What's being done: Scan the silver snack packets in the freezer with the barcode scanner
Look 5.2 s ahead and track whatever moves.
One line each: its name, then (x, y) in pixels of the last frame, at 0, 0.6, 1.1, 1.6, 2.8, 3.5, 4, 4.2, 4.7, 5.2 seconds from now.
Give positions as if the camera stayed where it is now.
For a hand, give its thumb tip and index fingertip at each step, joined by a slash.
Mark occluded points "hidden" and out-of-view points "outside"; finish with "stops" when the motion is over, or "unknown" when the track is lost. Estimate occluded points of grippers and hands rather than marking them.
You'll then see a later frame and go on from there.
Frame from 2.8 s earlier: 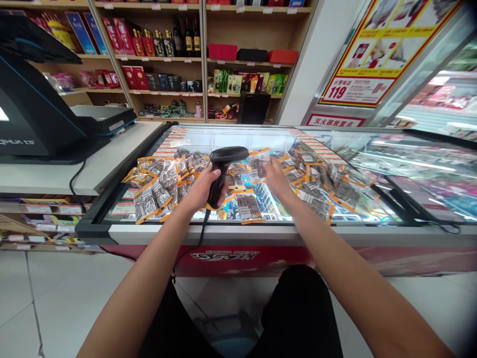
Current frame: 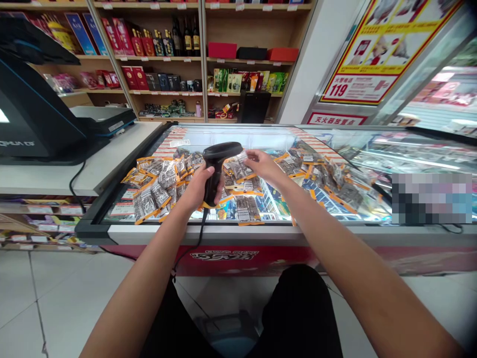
black barcode scanner: (218, 162) (216, 160) (213, 158) (211, 158) (232, 177) (216, 162) (218, 164) (228, 170) (233, 181) (209, 155)
silver snack packet with orange edges: (248, 185) (232, 184) hidden hidden hidden hidden hidden hidden hidden hidden
silver snack packet with orange edges: (247, 209) (237, 200) (233, 197) (229, 193) (229, 193) (229, 193) (229, 193) (229, 193) hidden hidden
silver snack packet with orange edges: hidden hidden hidden hidden (266, 153) (240, 175) (240, 175) (240, 175) hidden hidden
silver snack packet with orange edges: hidden hidden hidden hidden hidden hidden (282, 181) (269, 170) (263, 163) (234, 171)
left hand: (220, 166)/(217, 174) (219, 164)/(215, 174) (217, 163)/(213, 170) (214, 162)/(211, 170) (234, 183)/(225, 191) (220, 165)/(214, 171) (220, 168)/(215, 174) (228, 177)/(221, 183) (235, 184)/(225, 192) (211, 162)/(210, 167)

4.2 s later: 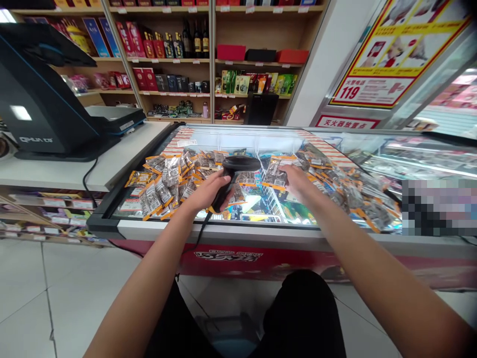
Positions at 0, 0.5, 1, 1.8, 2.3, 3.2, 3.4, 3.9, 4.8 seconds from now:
black barcode scanner: (235, 171) (239, 181) (217, 156) (222, 159) (239, 176) (224, 162) (225, 163) (234, 170) (229, 166)
silver snack packet with orange edges: (277, 172) (271, 165) (241, 172) (245, 174) hidden hidden hidden hidden hidden
silver snack packet with orange edges: hidden hidden hidden (285, 154) (272, 161) (246, 174) (246, 174) hidden hidden
silver snack packet with orange edges: hidden hidden hidden hidden hidden (297, 160) (284, 166) (276, 156) (245, 177)
left hand: (235, 177)/(227, 184) (242, 185)/(231, 193) (219, 163)/(217, 168) (224, 165)/(221, 171) (239, 182)/(230, 188) (224, 167)/(222, 172) (225, 168)/(222, 173) (235, 177)/(228, 186) (229, 172)/(224, 179)
right hand: (275, 163)/(270, 167) (269, 163)/(275, 163) (242, 163)/(242, 166) (279, 155)/(284, 155) unknown

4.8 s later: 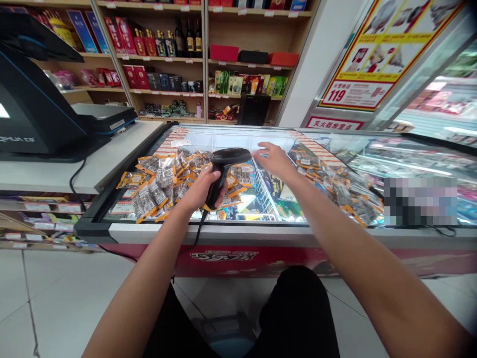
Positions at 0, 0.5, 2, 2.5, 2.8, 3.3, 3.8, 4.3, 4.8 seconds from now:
black barcode scanner: (225, 166) (227, 167) (199, 152) (203, 154) (208, 157) (231, 171) (245, 195) (245, 195) (218, 159)
silver snack packet with orange edges: (302, 156) (304, 159) (242, 158) hidden hidden hidden hidden hidden hidden
silver snack packet with orange edges: hidden hidden hidden (292, 169) (279, 169) (269, 170) (282, 184) (282, 184) (261, 168)
left hand: (224, 172)/(220, 179) (227, 174)/(220, 179) (200, 153)/(204, 167) (203, 152)/(205, 169) (210, 158)/(208, 171) (229, 180)/(224, 184) (238, 205)/(238, 206) (238, 204)/(235, 208) (216, 168)/(216, 172)
right hand: (250, 153)/(256, 148) (298, 166)/(308, 156) (244, 160)/(246, 150) (281, 171)/(286, 169) (271, 172)/(268, 169) (267, 171)/(263, 160) (270, 184)/(261, 176) (273, 186)/(265, 179) (252, 160)/(253, 159)

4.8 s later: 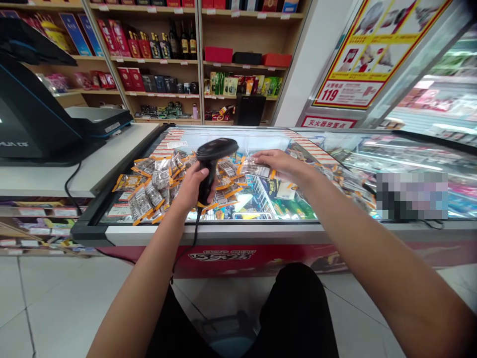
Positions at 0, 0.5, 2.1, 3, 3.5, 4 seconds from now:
black barcode scanner: (212, 159) (203, 153) (234, 178) (209, 157) (211, 159) (225, 169)
silver snack packet with orange edges: (255, 167) (224, 164) hidden hidden hidden hidden
silver snack packet with orange edges: hidden hidden hidden hidden (271, 162) (264, 179)
left hand: (211, 168)/(212, 172) (205, 159)/(203, 165) (231, 188)/(224, 194) (209, 166)/(208, 171) (211, 166)/(209, 172) (223, 178)/(218, 179)
right hand: (248, 159)/(248, 159) (262, 165)/(268, 161) (250, 151)/(255, 156) (275, 160)/(282, 152) (267, 162)/(278, 159) (265, 190)/(263, 168)

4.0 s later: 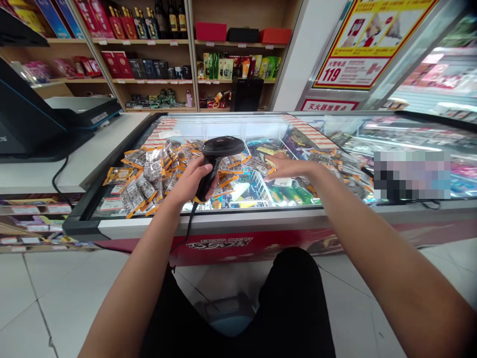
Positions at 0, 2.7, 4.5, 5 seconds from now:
bunch of silver snack packets: (339, 171) (328, 175) (282, 154) (281, 158)
left hand: (215, 165)/(211, 167) (223, 169)/(224, 173) (222, 161)/(218, 164) (225, 162)/(220, 166)
right hand: (262, 177)/(260, 155) (330, 158)/(336, 154) (296, 131)/(283, 128) (268, 141)/(268, 141)

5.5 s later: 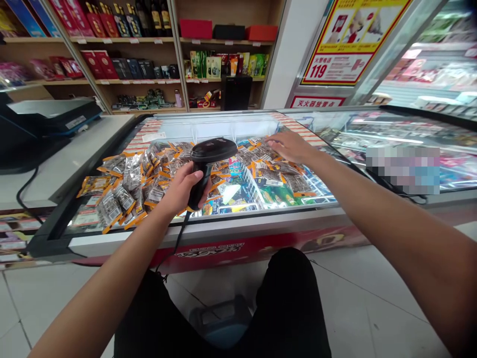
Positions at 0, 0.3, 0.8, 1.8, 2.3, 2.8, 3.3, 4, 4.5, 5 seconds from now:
black barcode scanner: (209, 159) (220, 157) (216, 156) (197, 140) (194, 139) (198, 141) (201, 142) (213, 151) (217, 157) (215, 153)
silver snack packet with orange edges: hidden hidden (251, 127) (242, 149) (238, 159) (238, 159) (238, 159) hidden hidden hidden
silver snack packet with orange edges: hidden hidden hidden hidden (258, 146) (250, 147) (246, 147) (248, 131) (245, 128) (236, 158)
left hand: (207, 172)/(203, 174) (219, 165)/(212, 172) (219, 163)/(215, 169) (198, 146)/(202, 159) (195, 142)/(198, 157) (200, 145)/(202, 157) (204, 146)/(203, 160) (216, 158)/(210, 167) (220, 163)/(214, 172) (217, 160)/(209, 168)
right hand: (262, 144)/(261, 143) (232, 165)/(241, 158) (239, 127)/(248, 129) unknown

